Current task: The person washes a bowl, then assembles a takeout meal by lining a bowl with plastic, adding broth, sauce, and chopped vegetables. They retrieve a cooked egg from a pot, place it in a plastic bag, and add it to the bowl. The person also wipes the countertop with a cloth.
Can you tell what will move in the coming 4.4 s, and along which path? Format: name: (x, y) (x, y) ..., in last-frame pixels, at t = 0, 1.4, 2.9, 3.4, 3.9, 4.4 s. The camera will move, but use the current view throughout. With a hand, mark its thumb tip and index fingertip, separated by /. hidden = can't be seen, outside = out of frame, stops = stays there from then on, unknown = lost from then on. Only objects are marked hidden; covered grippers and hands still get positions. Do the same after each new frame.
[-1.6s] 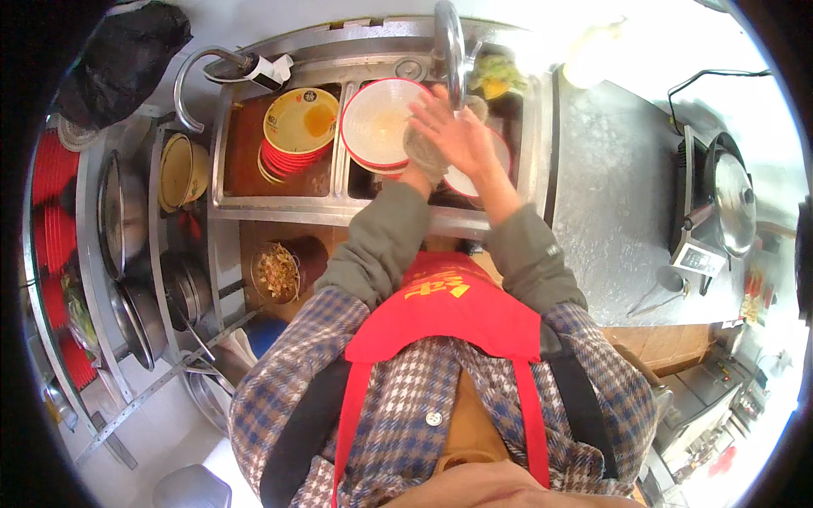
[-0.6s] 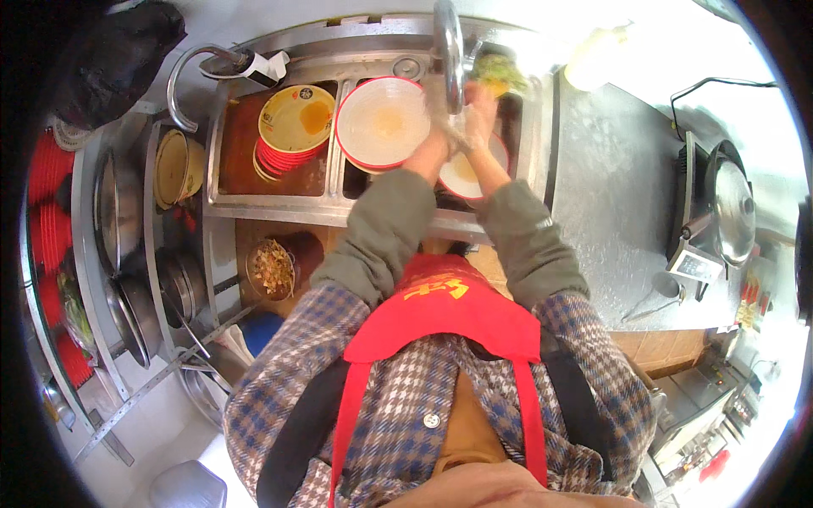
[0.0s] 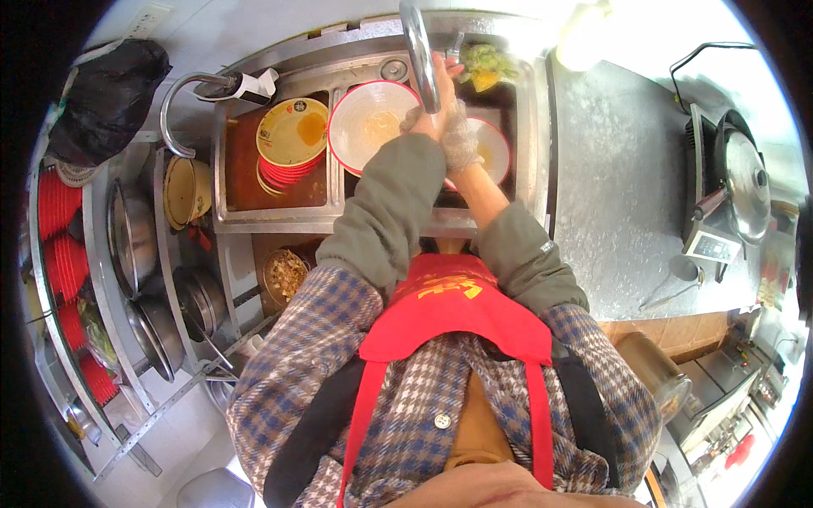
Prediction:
grey dish cloth: (457, 142) (487, 158) stops
left hand: (445, 59)/(433, 51) (407, 103)/(446, 89) (445, 104)/(453, 106) (459, 148)/(461, 132) (466, 152)/(470, 148) (583, 241)/(602, 237)
right hand: (450, 99)/(436, 99) (424, 87)/(402, 86) (430, 153)/(425, 145) (455, 44)/(460, 32) (546, 220)/(543, 207) (565, 382)/(564, 378)

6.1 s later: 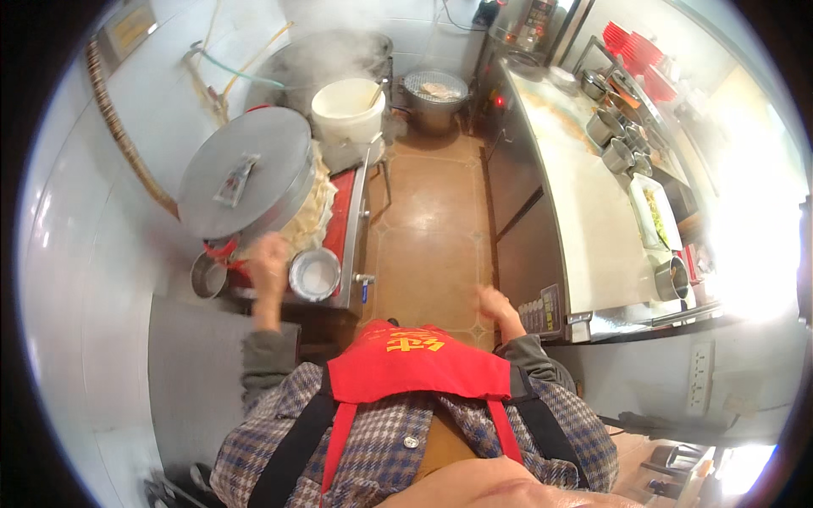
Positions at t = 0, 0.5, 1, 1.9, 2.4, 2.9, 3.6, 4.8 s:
small flat plastic packet: (236, 180) (210, 178) (209, 195) outside hidden hidden hidden hidden
white disposable bowl: (563, 79) (563, 79) (563, 79) (563, 79) (563, 79) (564, 83) (560, 126) (547, 149)
clear plastic bag: hidden (562, 77) (562, 77) (562, 77) (562, 77) (565, 82) (559, 127) (547, 150)
left hand: (284, 248)/(280, 239) (207, 187)/(201, 190) (218, 194)/(198, 199) outside outside (564, 59)/(567, 59) (558, 111)/(567, 115) (560, 123)/(561, 129)
right hand: (470, 298)/(472, 288) (491, 243)/(489, 242) (499, 168)/(494, 168) (516, 111)/(513, 112) (534, 114)/(533, 118) (498, 168)/(498, 176) (501, 143)/(503, 148) (651, 172)/(648, 176)

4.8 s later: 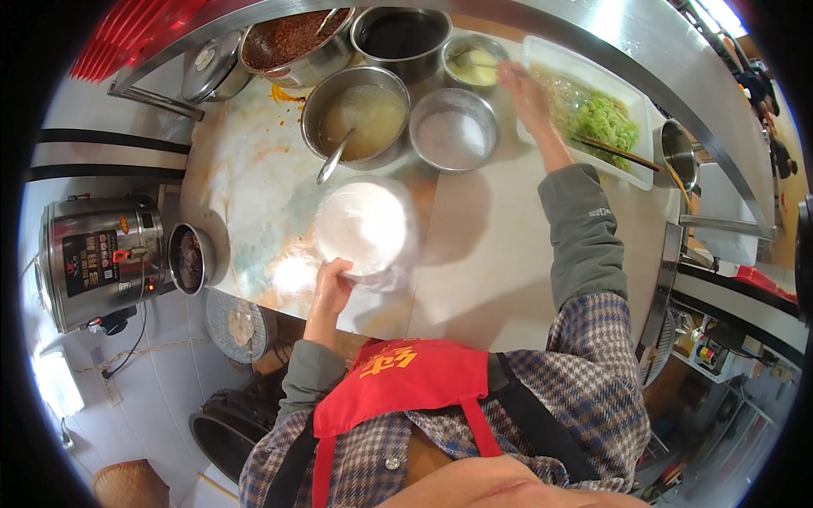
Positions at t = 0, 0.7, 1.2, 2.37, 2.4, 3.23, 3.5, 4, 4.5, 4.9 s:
white disposable bowl: (361, 229) (415, 173) (397, 221) (401, 197) (402, 196) (387, 203) (358, 200) (341, 172) (335, 175) (328, 168)
clear plastic bag: (367, 236) (420, 184) (399, 229) (404, 207) (405, 207) (389, 211) (359, 210) (342, 182) (337, 184) (330, 179)
long thin metal spoon: (478, 65) (516, 83) (476, 139) (472, 141) (472, 141) (440, 161) (427, 169) stops
small steel ladle: (335, 155) (335, 155) (335, 155) (335, 155) (335, 155) (335, 155) (336, 153) (339, 148) (356, 131) (346, 79)
left hand: (345, 262)/(352, 246) (385, 191)/(398, 182) (369, 246)/(377, 233) (376, 233)/(374, 210) (376, 232)/(374, 210) (349, 239)/(352, 219) (309, 237)/(314, 216) (284, 208)/(288, 194) (281, 212)/(286, 195) (272, 205)/(278, 186)
right hand: (508, 68)/(500, 68) (573, 92)/(559, 90) (519, 143)/(510, 143) (508, 142)/(499, 141) (507, 141)/(498, 141) (376, 167)/(364, 142) (341, 138)/(354, 131) (393, 156)/(390, 155) (393, 142)/(393, 138) (379, 109)/(382, 98)

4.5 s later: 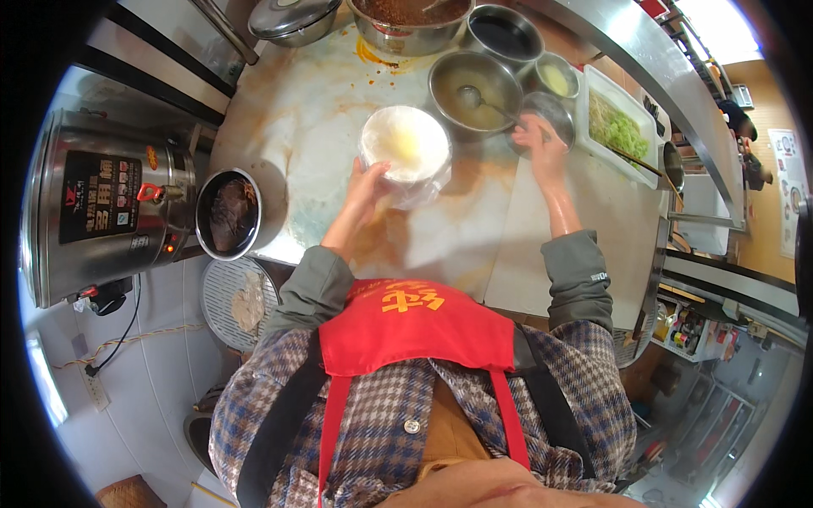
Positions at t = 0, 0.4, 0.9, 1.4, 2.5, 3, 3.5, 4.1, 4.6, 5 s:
white disposable bowl: (404, 145) (402, 133) (397, 126) (384, 118) (361, 121) (372, 109) (382, 65) (384, 63) (380, 68) (282, 137)
clear plastic bag: (406, 154) (405, 144) (400, 137) (388, 128) (366, 129) (377, 118) (388, 72) (389, 69) (385, 76) (291, 142)
small steel ladle: (488, 105) (508, 63) (513, 44) (463, 77) (482, 124) (482, 124) (482, 124) (482, 124) (482, 124) hidden
long chili sauce ladle: (439, 2) (439, 2) (439, 2) (439, 2) hidden (451, 13) (422, 4) (397, 56) (430, 27) (367, 21)
left hand: (386, 164)/(376, 151) (382, 154)/(375, 140) (376, 147)/(371, 134) (362, 139)/(363, 131) (345, 145)/(337, 135) (356, 131)/(347, 121) (369, 80)/(364, 80) (368, 80)/(364, 81) (365, 88)/(357, 83) (278, 163)/(274, 161)
right hand: (531, 122)/(523, 119) (541, 97)/(537, 89) (551, 55)/(542, 54) (517, 103)/(507, 98) (435, 8)/(431, 5) (485, 0)/(477, 2) outside (454, 109)/(435, 99) (515, 28)/(508, 24) (389, 10)/outside

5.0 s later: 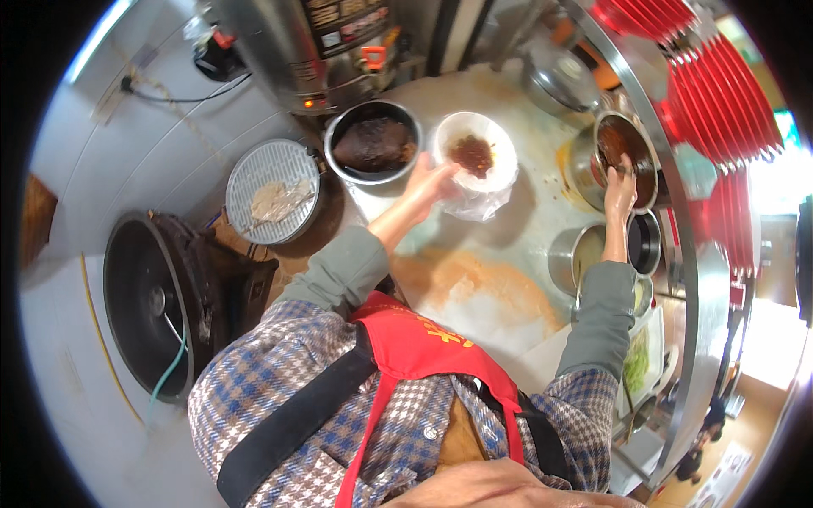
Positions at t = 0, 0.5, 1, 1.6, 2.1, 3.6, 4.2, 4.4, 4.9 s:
white disposable bowl: (474, 154) (359, 125) (354, 118) (352, 120) (356, 120) (499, 286) (499, 324) (498, 325) (512, 315)
clear plastic bag: (475, 164) (388, 136) (391, 128) (390, 130) (390, 131) (474, 259) (509, 274) (508, 276) (501, 279)
long chili sauce ladle: (605, 163) (633, 162) stops
red boiler tap handle: (372, 56) (376, 66) (379, 76) (376, 77) (374, 73) (378, 54) stops
left hand: (454, 167)/(445, 157) (365, 143)/(360, 140) (373, 136)/(365, 137) (372, 138)/(363, 137) (371, 139)/(363, 137) (456, 254)/(458, 261) (503, 282)/(500, 282) (503, 283)/(501, 283) (497, 235)/(483, 252)
right hand: (612, 164)/(622, 154) (382, 79)/(382, 70) (405, 95)/(390, 77) (395, 89)/(386, 79) (394, 79)/(389, 77) (437, 364)/(440, 358) (331, 416)/(334, 412) (326, 424)/(330, 420) (395, 424)/(401, 418)

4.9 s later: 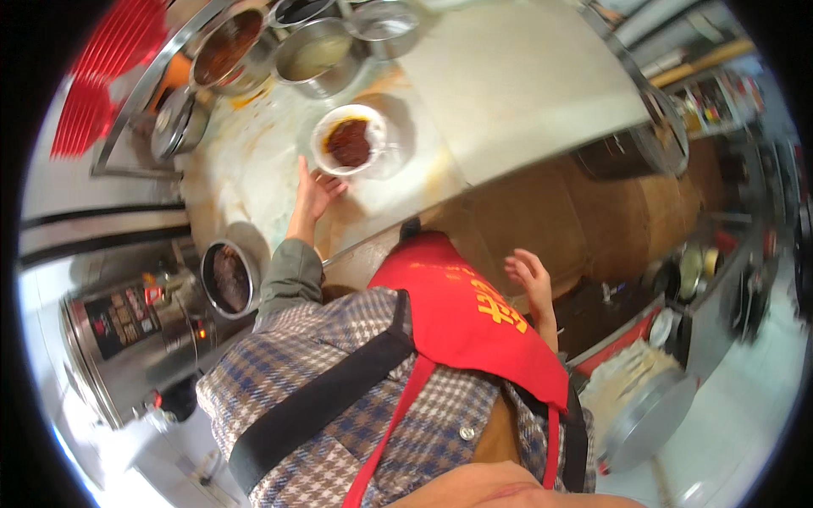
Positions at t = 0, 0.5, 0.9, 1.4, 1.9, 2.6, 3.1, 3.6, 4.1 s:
clear plastic bag: (357, 141) (359, 142) (341, 135) (343, 93) (400, 93) (406, 108) (397, 101) (402, 131) (361, 168)
left hand: (303, 156)/(332, 162) (315, 138)/(317, 144) (321, 98)/(318, 105) (378, 119)/(375, 77) (387, 73)/(387, 69) (392, 109)/(391, 94) (382, 99)/(386, 92) (399, 128)/(401, 125) (369, 180)/(365, 178)
right hand: (518, 263)/(515, 253) (391, 129)/(393, 128) (323, 105)/(327, 89) (299, 54)/(295, 42) (440, 129)/(431, 113) (420, 83)/(414, 39) (427, 114)/(434, 106) (406, 124)/(406, 113) (377, 172)/(377, 165)

